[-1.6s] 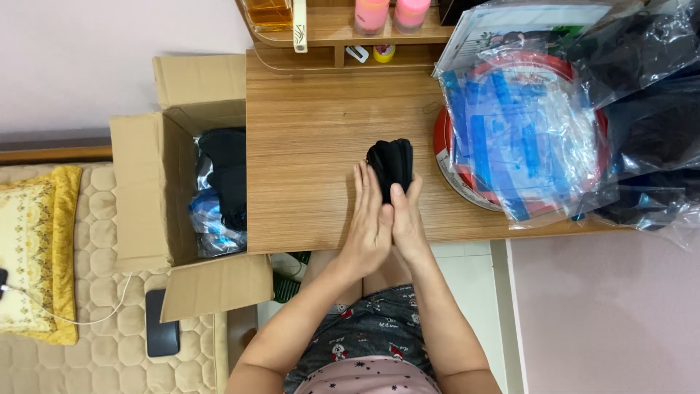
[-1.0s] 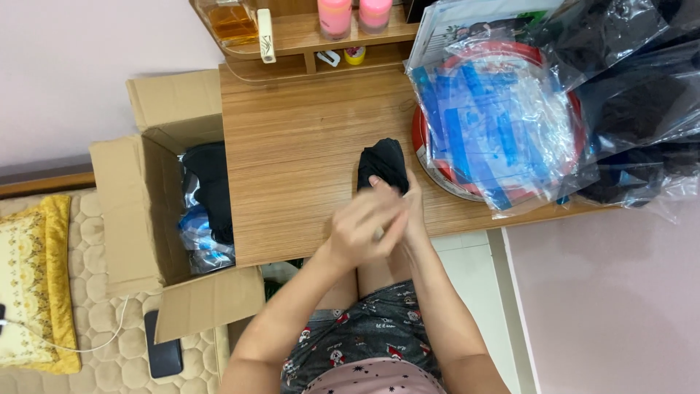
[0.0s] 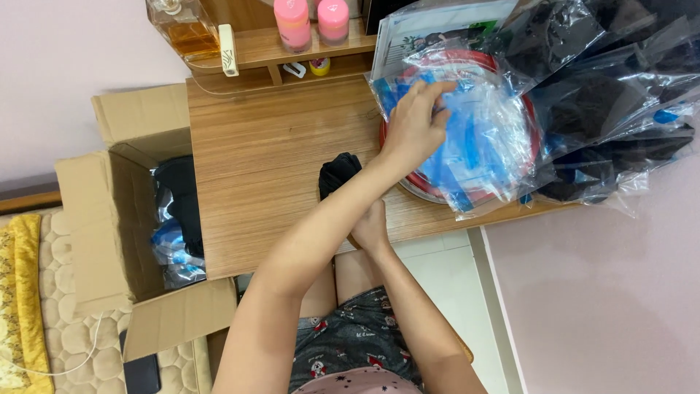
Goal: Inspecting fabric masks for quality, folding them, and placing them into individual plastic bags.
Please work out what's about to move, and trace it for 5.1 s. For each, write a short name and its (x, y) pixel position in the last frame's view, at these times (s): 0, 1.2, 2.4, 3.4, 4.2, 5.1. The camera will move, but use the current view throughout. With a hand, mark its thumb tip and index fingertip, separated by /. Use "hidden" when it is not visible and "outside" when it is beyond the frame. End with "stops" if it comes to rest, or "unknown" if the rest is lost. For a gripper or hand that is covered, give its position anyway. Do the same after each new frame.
folded bundle of black masks: (340, 176) (434, 179) (437, 189) (383, 191) (331, 204) (336, 196)
clear plastic bag with blue strip: hidden (509, 137) (647, 100) (281, 200) (268, 183) (300, 196)
left hand: (443, 117)/(453, 89) (510, 66)/(549, 23) outside/(613, 8) (276, 193)/(268, 177) (298, 202)/(297, 203) (325, 204)/(316, 207)
right hand: (339, 208)/(350, 196) (425, 158)/(437, 147) (423, 159)/(431, 145) (373, 198)/(387, 170) (322, 216)/(333, 192) (334, 211)/(336, 174)

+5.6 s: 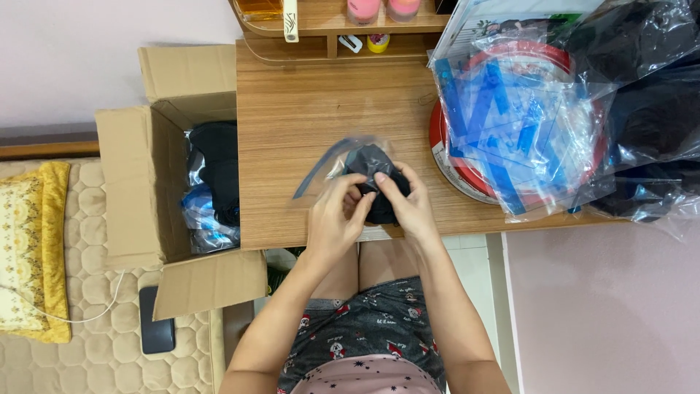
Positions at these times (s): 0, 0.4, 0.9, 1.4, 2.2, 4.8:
folded bundle of black masks: (377, 183) (385, 189) (376, 189) (359, 172) (349, 177) hidden
left hand: (372, 193)/(366, 184) (357, 190)/(333, 165) (362, 190)/(355, 177) (368, 187)/(369, 182) (366, 185)/(393, 191) (340, 217)/(338, 196)
right hand: (377, 176)/(382, 165) (384, 179)/(389, 170) (401, 171)/(396, 157) (379, 195)/(387, 163) (381, 183)/(378, 157) unknown

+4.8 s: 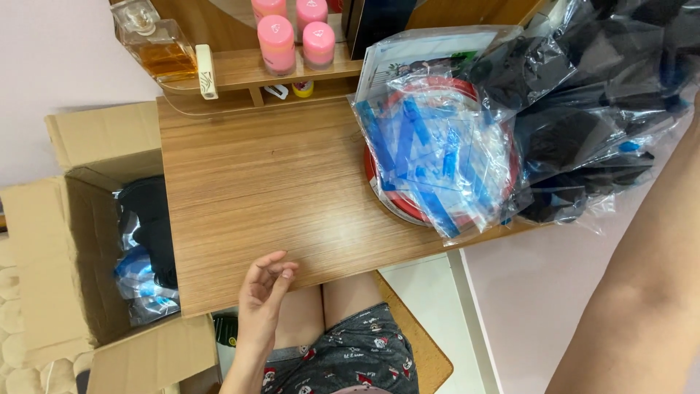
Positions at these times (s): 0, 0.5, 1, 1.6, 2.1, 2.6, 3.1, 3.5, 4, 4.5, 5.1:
stack of black fabric masks: (160, 243) (160, 243) (160, 243) (183, 248) (180, 253) (120, 239) (267, 246) (281, 242) (284, 245) (283, 243) (300, 235)
left hand: (290, 275)/(286, 253) (275, 273)/(270, 253) (13, 317)/outside (164, 238)/(144, 228) (167, 245)/(124, 248) (121, 240)/(90, 228) (268, 260)/(259, 229) (293, 264)/(277, 219) (284, 261)/(288, 228) (283, 259)/(287, 227) (287, 263)/(279, 230)

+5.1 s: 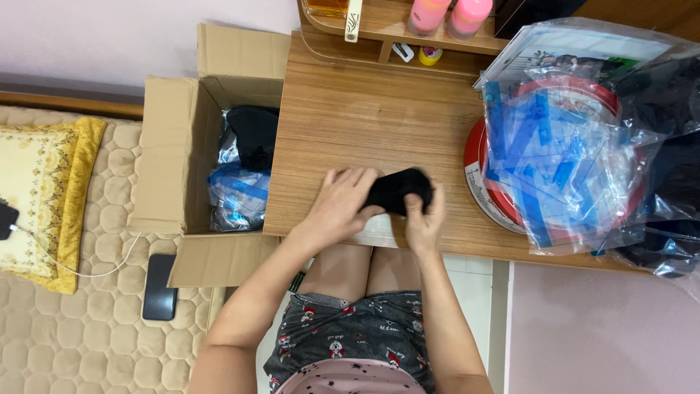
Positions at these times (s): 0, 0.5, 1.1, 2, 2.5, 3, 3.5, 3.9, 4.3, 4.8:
stack of black fabric masks: (392, 192) (421, 178) (376, 195) (371, 181) (363, 181) (326, 168) (324, 168) (332, 166) stops
black fabric mask: hidden hidden hidden hidden (381, 181) (391, 194) (410, 165) (413, 165) (411, 168) (407, 171)
left hand: (376, 214)/(380, 179) (361, 221)/(362, 197) (364, 188)/(369, 185) (360, 179)/(364, 173) (368, 202)/(367, 180) (332, 191)/(327, 175) (327, 183)/(319, 166) (337, 181)/(325, 164) stops
right hand: (410, 191)/(414, 183) (434, 166)/(440, 175) (402, 183)/(396, 187) (390, 194)/(389, 191) (400, 191)/(402, 191) (412, 201)/(418, 195) (429, 170)/(434, 165) (431, 174)/(444, 162) (431, 176)/(435, 164) (430, 177)/(436, 162)

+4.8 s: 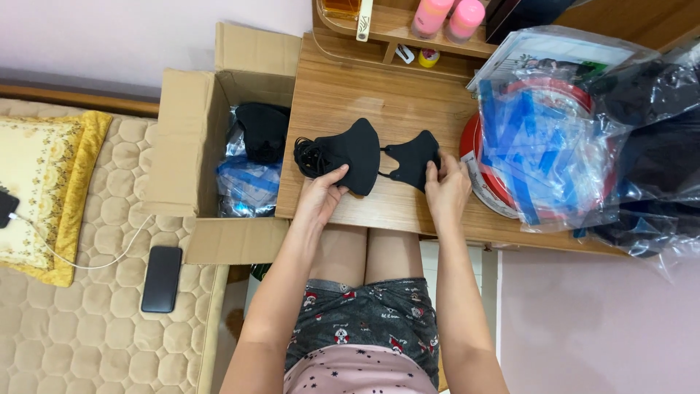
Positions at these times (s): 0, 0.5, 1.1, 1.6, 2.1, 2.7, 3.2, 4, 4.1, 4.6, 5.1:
black fabric mask: hidden hidden hidden hidden (364, 156) (436, 139) (421, 156) (417, 151) stops
right hand: (433, 165)/(438, 153) (370, 174)/(386, 151) (367, 182)/(385, 156) (363, 181)/(367, 174) (384, 166)/(381, 159) (451, 155)/(450, 153) (436, 168)/(445, 161) (426, 164)/(434, 153) (406, 166)/(408, 153) (369, 167)/(380, 141) (358, 170)/(360, 159)

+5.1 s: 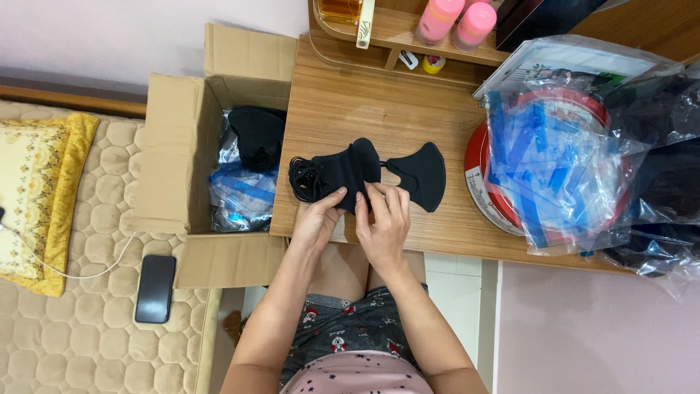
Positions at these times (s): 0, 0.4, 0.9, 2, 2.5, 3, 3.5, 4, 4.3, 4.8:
black fabric mask: hidden (360, 174) (419, 172) stops
right hand: (359, 193)/(360, 181) (374, 188)/(373, 184) (434, 188)/(433, 187) (440, 182)/(452, 173) (437, 181)/(442, 172) (437, 182)/(441, 170) (365, 192)/(381, 165) (359, 193)/(365, 176) (349, 196)/(352, 192) (370, 191)/(368, 178)

